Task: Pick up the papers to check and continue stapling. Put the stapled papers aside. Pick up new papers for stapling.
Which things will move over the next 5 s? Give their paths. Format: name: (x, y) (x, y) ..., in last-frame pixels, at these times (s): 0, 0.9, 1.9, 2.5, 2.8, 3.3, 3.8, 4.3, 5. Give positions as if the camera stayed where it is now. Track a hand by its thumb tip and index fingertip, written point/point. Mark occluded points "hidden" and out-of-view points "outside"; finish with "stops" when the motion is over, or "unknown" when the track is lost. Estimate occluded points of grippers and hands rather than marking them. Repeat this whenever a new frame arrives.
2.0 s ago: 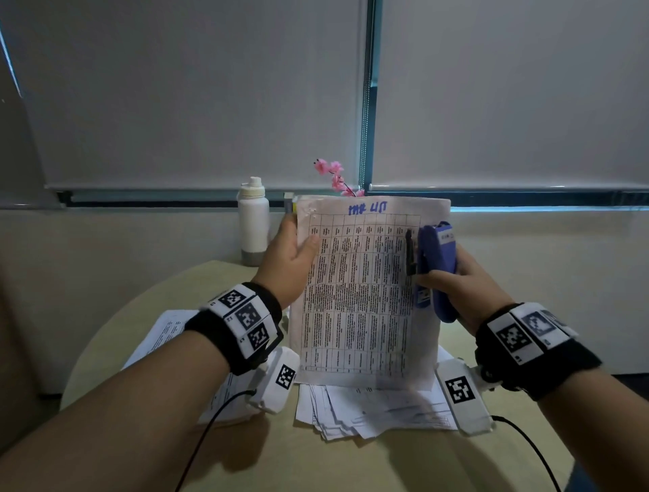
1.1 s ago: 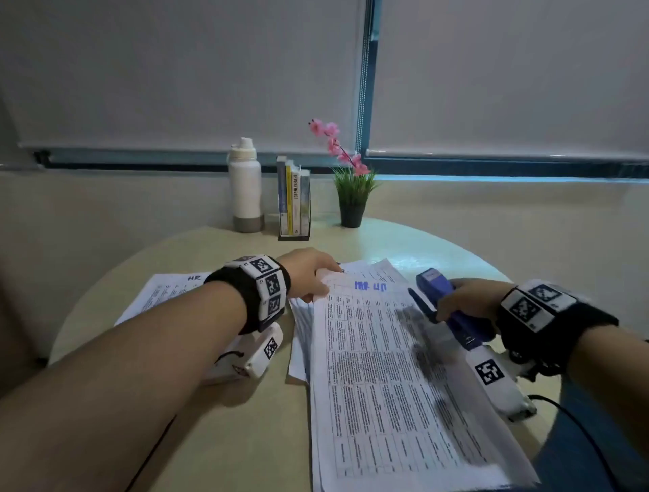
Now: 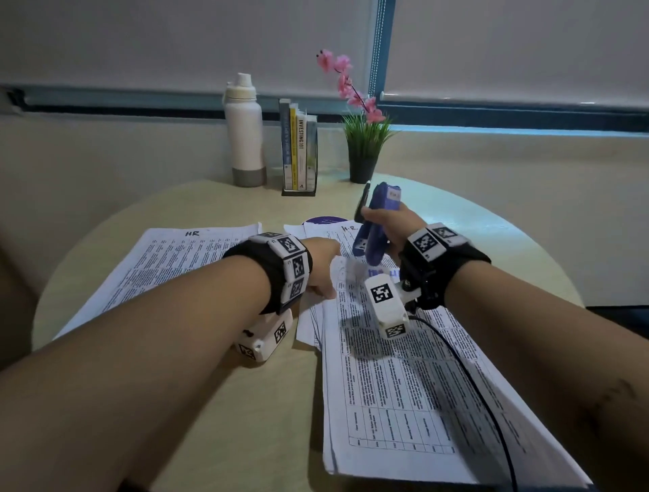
blue stapler: (378, 221) (350, 239) (468, 257) (452, 246) (464, 260) (473, 260) (463, 270) (464, 273) (413, 289)
paper set with blue heading: (411, 360) (402, 363) (381, 321) (347, 264) (196, 253) (189, 276) (167, 267) stops
paper set marked H.R.: hidden hidden hidden hidden (379, 272) (379, 272) (379, 272) (380, 273) (396, 346)
left hand: (337, 292)/(335, 264) (333, 290)/(333, 276) (309, 257)/(317, 226) (304, 259)/(314, 227) (146, 249)/(146, 227) (139, 283)/(132, 240) (325, 241)/(308, 226) (327, 261)/(325, 230) (335, 318)/(315, 273)
right hand: (354, 210)/(367, 212) (331, 218)/(344, 241) (444, 241)/(450, 256) (436, 227)/(434, 243) (446, 241)/(440, 253) (451, 240)/(450, 252) (439, 253)/(443, 267) (436, 258)/(446, 269) (382, 288)/(400, 291)

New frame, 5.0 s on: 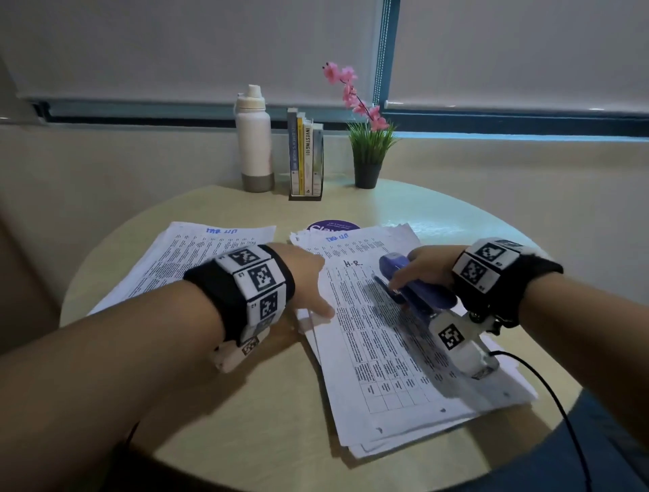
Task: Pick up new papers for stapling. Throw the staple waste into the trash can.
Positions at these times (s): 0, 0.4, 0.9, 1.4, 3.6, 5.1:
blue stapler: (414, 287) (370, 285) (356, 284) (341, 272) (392, 260) hidden
paper set marked H.R.: (396, 340) (397, 349) (394, 353) (397, 355) (406, 352) (393, 317)
left hand: (338, 313)/(320, 271) (344, 328)/(307, 312) (346, 329)/(321, 318) (349, 325)/(335, 296) (387, 335)/(376, 282) unknown
right hand: (384, 286)/(401, 290) (344, 272)/(372, 276) (346, 273)/(353, 272) (343, 280)/(340, 274) (394, 255)/(397, 242) unknown

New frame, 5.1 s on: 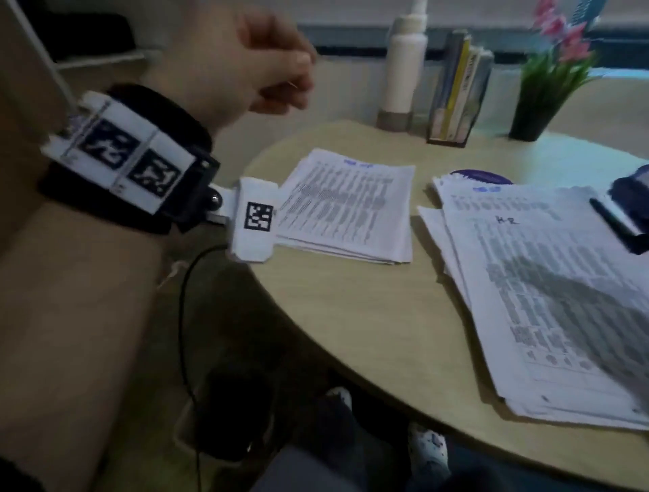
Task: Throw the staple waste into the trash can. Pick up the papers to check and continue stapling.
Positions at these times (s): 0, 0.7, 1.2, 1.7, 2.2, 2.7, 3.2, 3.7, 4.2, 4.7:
paper set marked H.R.: (568, 299) (568, 299) (568, 299) (568, 299) (548, 308) (550, 293) (590, 217) (635, 162) (619, 178) outside

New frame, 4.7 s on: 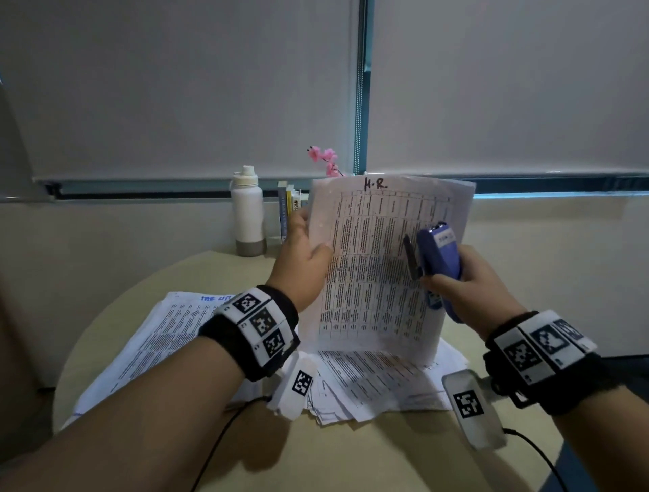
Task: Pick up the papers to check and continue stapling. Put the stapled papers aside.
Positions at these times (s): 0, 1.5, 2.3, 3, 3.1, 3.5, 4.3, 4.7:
blue stapler: (438, 268) (440, 326) (351, 297) (346, 295) (347, 294) (364, 292) (442, 329) (432, 315)
paper set marked H.R.: (380, 269) (396, 402) (397, 425) (392, 428) (391, 427) (393, 426) (367, 366) (290, 321)
left hand: (329, 239)/(321, 214) (318, 325)/(323, 326) (334, 328)/(331, 323) (336, 340)/(329, 334) (336, 338)/(331, 334) (337, 347)/(329, 335) (305, 308)/(300, 290) (249, 305)/(252, 281)
right hand: (420, 277)/(426, 259) (425, 338)/(433, 332) (326, 293)/(341, 301) (336, 279)/(341, 302) (334, 276)/(339, 301) (348, 271)/(353, 292) (423, 303)/(425, 331) (418, 288)/(412, 308)

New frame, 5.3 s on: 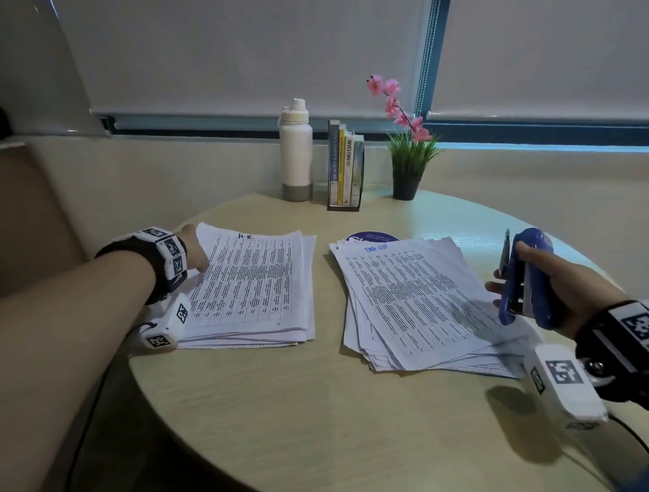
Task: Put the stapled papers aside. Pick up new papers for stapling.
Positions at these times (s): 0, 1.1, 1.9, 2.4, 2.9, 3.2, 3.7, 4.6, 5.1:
blue stapler: (529, 278) (506, 295) (475, 287) (426, 312) (413, 318) (411, 317) (454, 280) (452, 320) (454, 312)
paper set marked H.R.: (245, 279) (238, 268) stops
paper set with blue heading: (421, 299) (419, 299) (464, 394) (461, 404) (459, 405) (461, 407) (458, 390) (446, 398) (443, 395)
left hand: (202, 271)/(190, 230) (349, 234)/(349, 233) (378, 308)/(388, 301) (393, 338)/(361, 315) (393, 351)/(360, 325) (396, 354)/(377, 323) (392, 346)/(358, 323) (433, 370)/(411, 318) (433, 369)/(413, 312)
right hand: (516, 246)/(504, 274) (479, 275)/(485, 292) (435, 266)/(447, 290) (414, 299)/(421, 292) (411, 313)/(405, 299) (415, 319)/(399, 287) (435, 266)/(442, 253) (442, 300)/(446, 288) (446, 303)/(444, 286)

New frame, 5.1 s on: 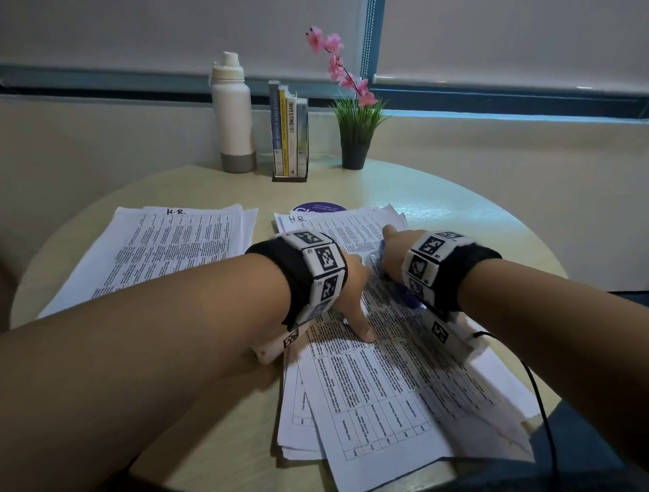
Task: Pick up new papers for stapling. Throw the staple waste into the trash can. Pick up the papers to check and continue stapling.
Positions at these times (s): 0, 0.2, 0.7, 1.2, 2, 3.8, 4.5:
blue stapler: (398, 278) (389, 271) (420, 242) (439, 276) (428, 237) hidden hidden
paper set with blue heading: (385, 360) (385, 361) (388, 357) (382, 348) (386, 343) stops
left hand: (376, 335)/(359, 281) (375, 333)/(362, 273) (376, 316)/(362, 275) (342, 287)/(320, 260) (398, 219)/(376, 236) unknown
right hand: (389, 270)/(388, 253) (381, 258)/(385, 244) (407, 225)/(420, 248) (425, 254)/(438, 269) (411, 218)/(416, 206) unknown

